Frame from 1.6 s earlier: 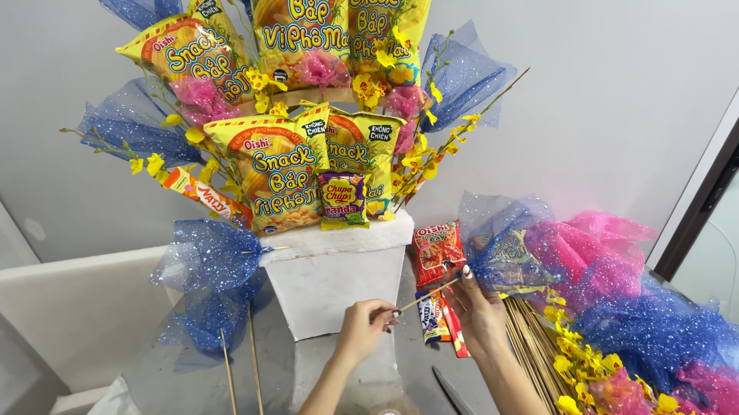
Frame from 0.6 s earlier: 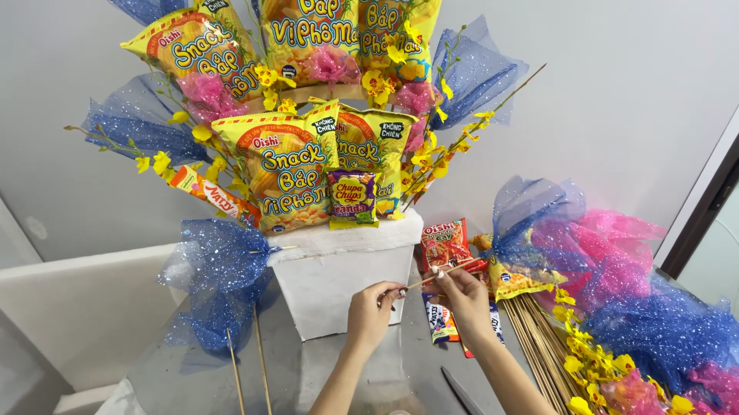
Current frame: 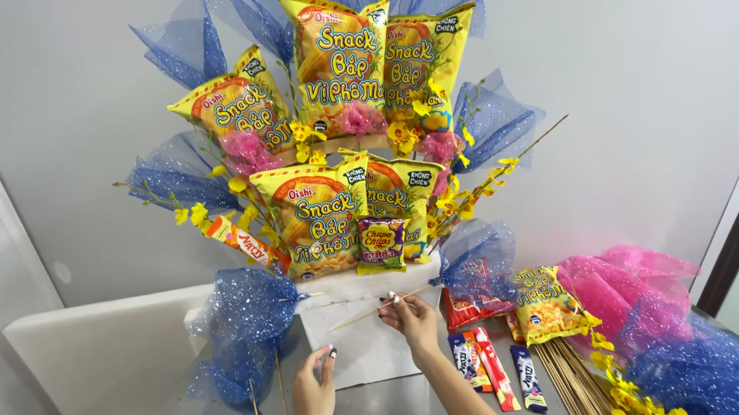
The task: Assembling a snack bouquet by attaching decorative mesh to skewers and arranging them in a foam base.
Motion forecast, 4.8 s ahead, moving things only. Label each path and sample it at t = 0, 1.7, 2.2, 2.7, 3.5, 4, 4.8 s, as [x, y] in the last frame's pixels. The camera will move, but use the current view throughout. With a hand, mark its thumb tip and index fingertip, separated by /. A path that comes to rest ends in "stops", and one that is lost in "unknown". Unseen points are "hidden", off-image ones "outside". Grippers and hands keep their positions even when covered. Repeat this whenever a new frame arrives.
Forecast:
blue glitter mesh on a skewer: [469, 270] [465, 258] [514, 263] [566, 253] [569, 256] [564, 261] [560, 265]
right hand: [397, 298]/[394, 300] [396, 285]/[395, 284] [438, 285]/[435, 283] [488, 263]/[485, 267] [491, 264]/[488, 264] [484, 267]/[482, 266] [481, 270]/[479, 271]

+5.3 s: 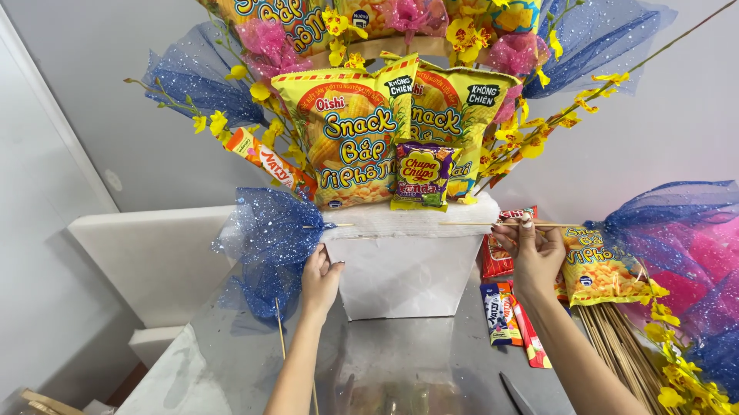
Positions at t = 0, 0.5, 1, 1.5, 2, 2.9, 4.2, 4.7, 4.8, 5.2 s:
blue glitter mesh on a skewer: [637, 219] [614, 203] [592, 199] [591, 206] [590, 202] [571, 198] [553, 211] [548, 201] [547, 201] [542, 206]
left hand: [346, 261]/[327, 241] [345, 261]/[326, 241] [347, 260]/[326, 239] [339, 257]/[323, 240] [344, 251]/[327, 233] [342, 259]/[327, 235] [337, 258]/[329, 239] [336, 258]/[327, 249] [336, 260]/[333, 240] [335, 261]/[333, 258]
right hand: [528, 218]/[527, 220] [509, 210]/[507, 214] [494, 210]/[491, 211] [495, 213]/[491, 218] [527, 203]/[522, 216] [502, 198]/[498, 215] [493, 207]/[492, 217] [491, 205]/[488, 214] [490, 208]/[488, 217] [482, 206]/[480, 215]

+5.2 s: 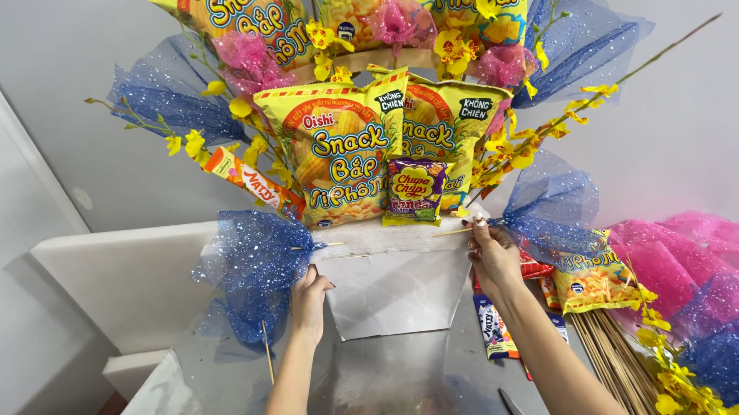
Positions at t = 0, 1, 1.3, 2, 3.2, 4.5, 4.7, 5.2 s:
blue glitter mesh on a skewer: [538, 218] [531, 225] [533, 222] [532, 225] [526, 221] [512, 229] stops
left hand: [327, 283]/[324, 280] [318, 285]/[311, 273] [317, 285]/[312, 268] [316, 283]/[311, 273] [317, 282]/[311, 275] [321, 286]/[310, 288] [316, 284]/[311, 274] [316, 284]/[312, 271]
right hand: [477, 219]/[475, 228] [478, 227]/[484, 235] [493, 229]/[488, 234] [477, 233]/[478, 238] [471, 228]/[473, 241] [452, 234]/[454, 245] [449, 239]/[447, 244] [578, 261]/[568, 238]

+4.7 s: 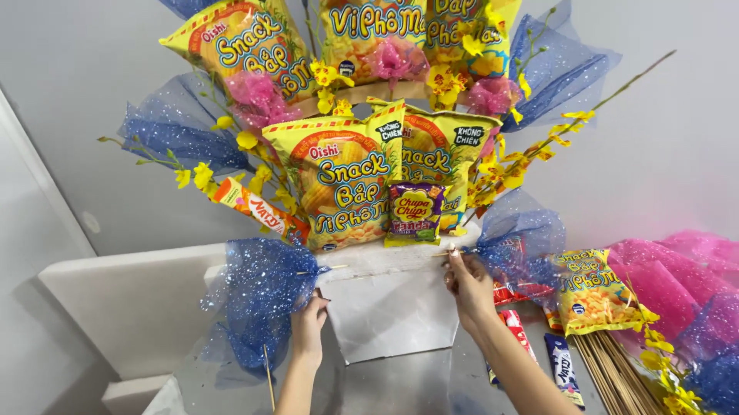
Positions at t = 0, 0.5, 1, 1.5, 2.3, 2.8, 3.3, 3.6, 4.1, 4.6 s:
blue glitter mesh on a skewer: [508, 244] [510, 244] [506, 245] [503, 236] [516, 235] [517, 224] [522, 228] [522, 233] stops
left hand: [326, 303]/[320, 293] [326, 303]/[321, 291] [325, 302]/[321, 289] [330, 301]/[325, 304] [493, 307]/[513, 276] [483, 276]/[489, 236] [480, 275]/[485, 236] [481, 286]/[485, 250] [403, 317]/[409, 297] [328, 317]/[328, 301]
right hand: [454, 253]/[452, 258] [576, 269]/[564, 248] [533, 227]/[527, 216] [503, 217]/[506, 179] [548, 211]/[547, 209] [515, 181]/[538, 195] [564, 198]/[579, 190] [603, 201]/[602, 198] [541, 267]/[522, 244] [525, 276]/[512, 241]

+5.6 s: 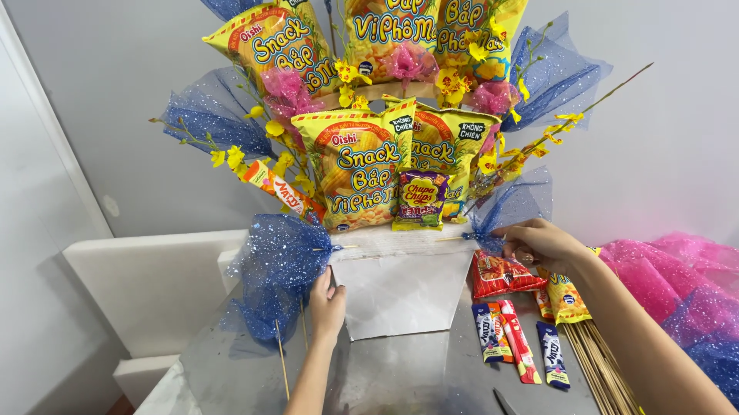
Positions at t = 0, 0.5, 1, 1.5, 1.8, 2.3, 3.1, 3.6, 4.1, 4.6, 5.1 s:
left hand: [339, 289]/[328, 265] [345, 292]/[329, 266] [344, 295]/[328, 264] [343, 296]/[327, 264] [343, 296]/[327, 264] [344, 296]/[327, 264] [392, 305]/[384, 288] [460, 284]/[475, 248] [463, 289]/[475, 246] [450, 310]/[457, 284] [490, 283]/[515, 247]
right hand: [509, 238]/[491, 234] [501, 231]/[493, 237] [497, 228]/[505, 244] [493, 229]/[499, 243] [490, 228]/[498, 247] [487, 229]/[492, 249] [552, 211]/[577, 200] [527, 193]/[524, 187] [513, 184]/[522, 174] [562, 213]/[571, 196] [516, 204]/[502, 190]

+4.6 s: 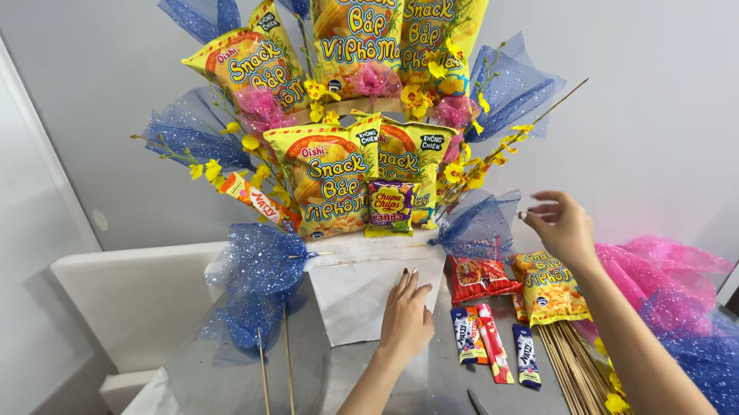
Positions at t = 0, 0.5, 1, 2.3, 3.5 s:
left hand: [423, 310]/[430, 285] [459, 283]/[480, 247] [459, 257]/[466, 219] [431, 357]/[436, 332] [468, 379]/[496, 383]
right hand: [523, 214]/[532, 199] [480, 207]/[468, 195] [478, 187]/[476, 185] [440, 330]/[418, 314] outside

